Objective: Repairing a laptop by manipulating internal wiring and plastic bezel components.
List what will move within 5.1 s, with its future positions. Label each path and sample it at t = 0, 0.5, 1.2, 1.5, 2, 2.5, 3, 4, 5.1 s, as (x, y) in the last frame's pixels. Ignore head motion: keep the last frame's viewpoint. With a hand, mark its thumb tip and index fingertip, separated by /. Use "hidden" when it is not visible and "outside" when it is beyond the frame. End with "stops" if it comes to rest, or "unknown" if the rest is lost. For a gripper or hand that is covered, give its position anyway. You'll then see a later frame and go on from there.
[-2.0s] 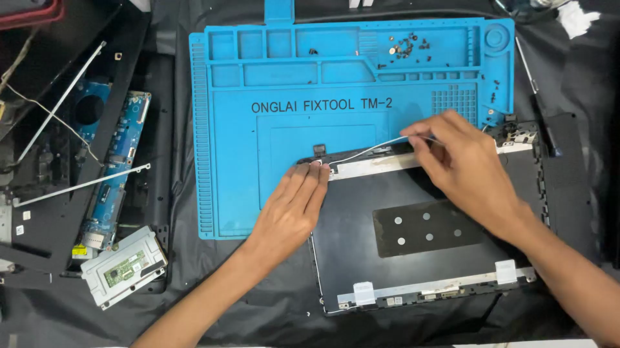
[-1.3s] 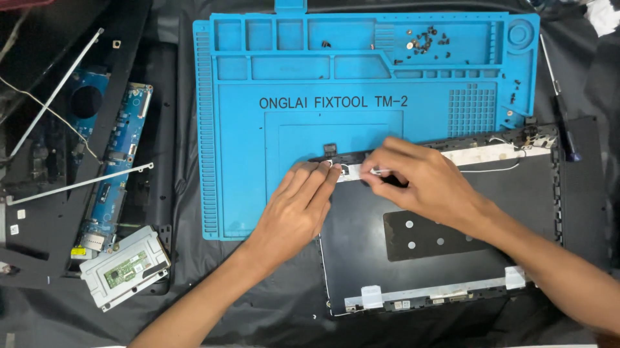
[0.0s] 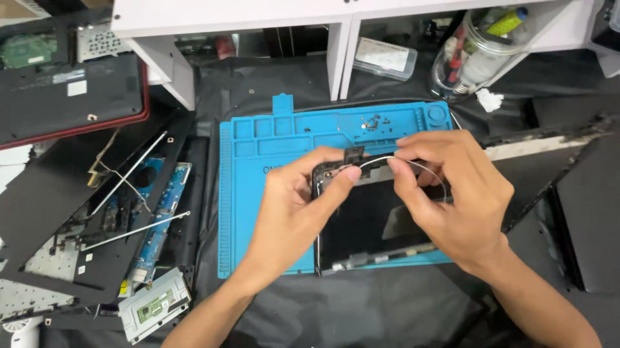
black laptop screen back cover: (436, 198) (430, 225) (426, 221) (422, 225) (423, 222) (425, 217) (427, 220) (428, 220) (438, 214)
thin white antenna wire: (412, 162) (405, 171) (377, 182) (403, 172) (410, 165) (419, 169) (418, 177) (406, 175) (433, 148)
left hand: (354, 175)/(357, 174) (351, 175)/(361, 165) (343, 179)/(353, 171) (347, 181)/(361, 166) (345, 180)/(359, 166) (341, 180)/(357, 166) (342, 183)/(358, 166) (348, 185)/(365, 169) (352, 187)/(368, 171)
right hand: (396, 159)/(408, 150) (388, 172)/(389, 160) (383, 190)/(380, 177) (391, 174)/(397, 163) (402, 166)/(402, 158) (416, 178)/(415, 166) (414, 187)/(415, 175) (391, 177)/(394, 166) (465, 144)/(461, 134)

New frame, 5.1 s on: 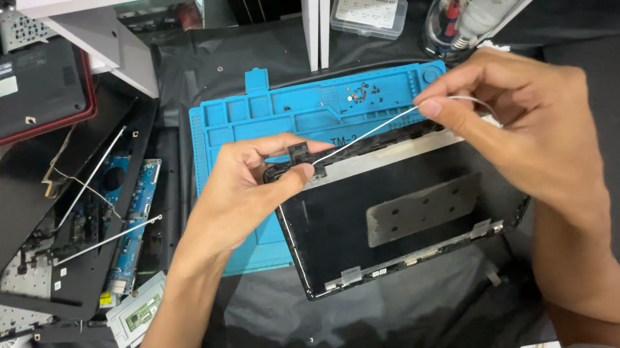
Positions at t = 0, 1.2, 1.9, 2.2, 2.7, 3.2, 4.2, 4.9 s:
black laptop screen back cover: (412, 193) (410, 198) (407, 200) (405, 200) (404, 201) (403, 200) (388, 208) (376, 217)
thin white antenna wire: (397, 116) (387, 141) (351, 168) (378, 154) (383, 163) (379, 158) (370, 170) (353, 179)
left hand: (312, 174)/(328, 152) (306, 170)/(320, 157) (302, 169)/(317, 157) (301, 173)/(316, 160) (304, 181)/(314, 166) (311, 187)/(317, 172) (319, 190)/(321, 180) (319, 190)/(323, 183)
right hand: (434, 106)/(429, 95) (373, 153)/(372, 138) (368, 181)/(353, 160) (367, 167)/(366, 154) (358, 176)/(375, 168) (358, 169)/(377, 167) (351, 182)/(365, 173) (341, 192)/(351, 179)

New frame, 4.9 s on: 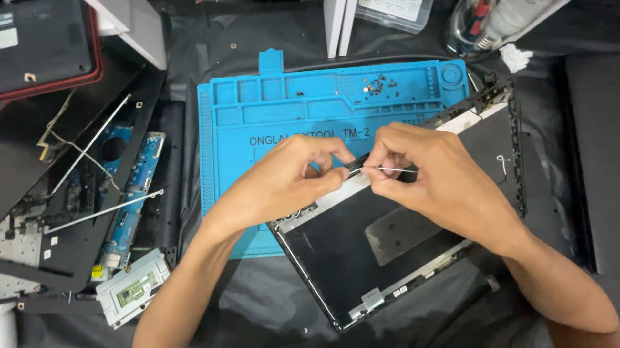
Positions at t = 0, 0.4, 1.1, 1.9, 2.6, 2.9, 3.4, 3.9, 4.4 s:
black laptop screen back cover: (402, 208) (402, 207) (400, 207) (396, 205) (394, 205) (434, 168) (452, 149) (438, 165) (393, 191)
thin white antenna wire: (383, 168) (378, 170) (386, 162) (387, 156) (387, 158) (373, 157) (384, 154) (389, 132) (364, 142)
left hand: (347, 176)/(349, 170) (347, 179)/(343, 167) (350, 187)/(358, 159) (348, 173)/(348, 162) (355, 170)/(359, 150) (357, 166)/(359, 144) (363, 160)/(363, 142) (356, 159)/(356, 144) (330, 167)/(338, 148)
right hand: (371, 180)/(381, 168) (367, 178)/(378, 169) (374, 171)/(387, 163) (376, 166)/(390, 155) (378, 170)/(391, 154) (392, 171)/(393, 153) (380, 159)/(392, 150) (399, 133)/(408, 122) (367, 146)/(375, 137)

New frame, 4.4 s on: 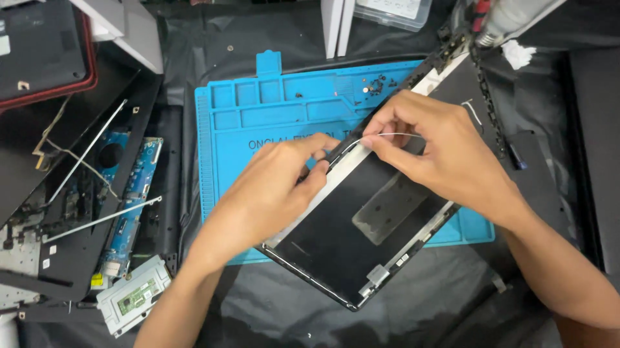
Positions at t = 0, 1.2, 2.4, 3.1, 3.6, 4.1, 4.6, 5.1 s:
black laptop screen back cover: (392, 189) (379, 188) (387, 190) (394, 195) (392, 187) (385, 179) (393, 175) (386, 185)
thin white antenna wire: (363, 139) (345, 145) (353, 144) (358, 147) (363, 138) (361, 144) (363, 138) (369, 135)
left hand: (330, 164)/(337, 145) (318, 174)/(328, 151) (325, 179)/(332, 156) (343, 174)/(349, 146) (348, 151)/(355, 138) (351, 151)/(352, 151) (350, 149)/(357, 148) (358, 152)/(364, 150)
right hand: (366, 144)/(374, 134) (355, 148)/(362, 139) (358, 148)/(365, 140) (362, 153)/(368, 144) (364, 145)/(371, 135) (381, 153)/(385, 138) (378, 145)/(383, 129) (381, 139)/(388, 130)

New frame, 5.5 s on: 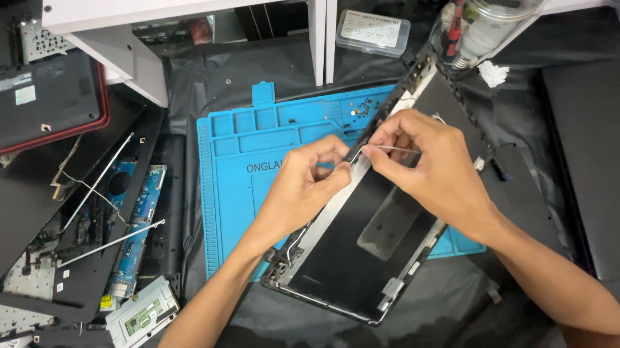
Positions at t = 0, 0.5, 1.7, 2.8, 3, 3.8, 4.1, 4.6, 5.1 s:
black laptop screen back cover: (383, 201) (402, 193) (385, 199) (425, 185) (434, 185) (417, 194) (408, 203) (383, 216) (391, 222)
thin white antenna wire: (358, 154) (359, 153) (338, 163) (363, 165) (366, 170) (365, 159) (359, 159) (359, 152) (358, 160)
left hand: (349, 170)/(349, 170) (354, 179)/(360, 137) (335, 178)/(331, 159) (358, 179)/(374, 139) (361, 186)/(380, 146) (361, 179)/(371, 152) (353, 186)/(374, 132) (356, 168)/(368, 149) (356, 173)/(362, 161)
right hand: (369, 152)/(380, 146) (369, 155)/(371, 141) (343, 167)/(347, 155) (379, 171)/(382, 158) (378, 178)/(385, 166) (387, 155)/(394, 144) (376, 157)/(386, 151) (377, 150)/(387, 138) (381, 155)/(391, 143)

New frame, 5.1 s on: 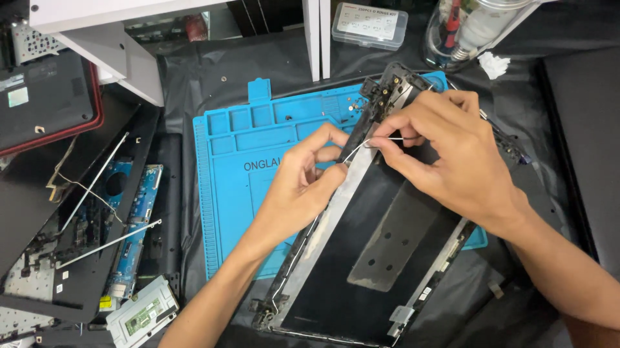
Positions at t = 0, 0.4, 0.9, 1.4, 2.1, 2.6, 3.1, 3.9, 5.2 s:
black laptop screen back cover: (386, 217) (386, 220) (383, 223) (377, 225) (394, 221) (397, 224) (405, 229) (409, 233) (419, 238)
thin white antenna wire: (351, 155) (354, 155) (354, 160) (356, 161) (354, 154) (358, 157) (357, 164) (356, 165) (363, 167)
left hand: (349, 168)/(355, 156) (354, 170)/(352, 159) (357, 172)/(353, 162) (358, 173)/(355, 164) (356, 164)/(369, 139) (360, 170)/(364, 152) (356, 174)/(361, 163) (355, 182)/(354, 164) (359, 189)/(357, 171)
right hand: (374, 149)/(384, 137) (377, 150)/(387, 138) (375, 155)/(386, 144) (374, 156)/(387, 143) (374, 137)/(386, 130) (385, 119)/(446, 35) (381, 133)/(416, 87) (374, 143)/(402, 93) (381, 163)/(381, 144)

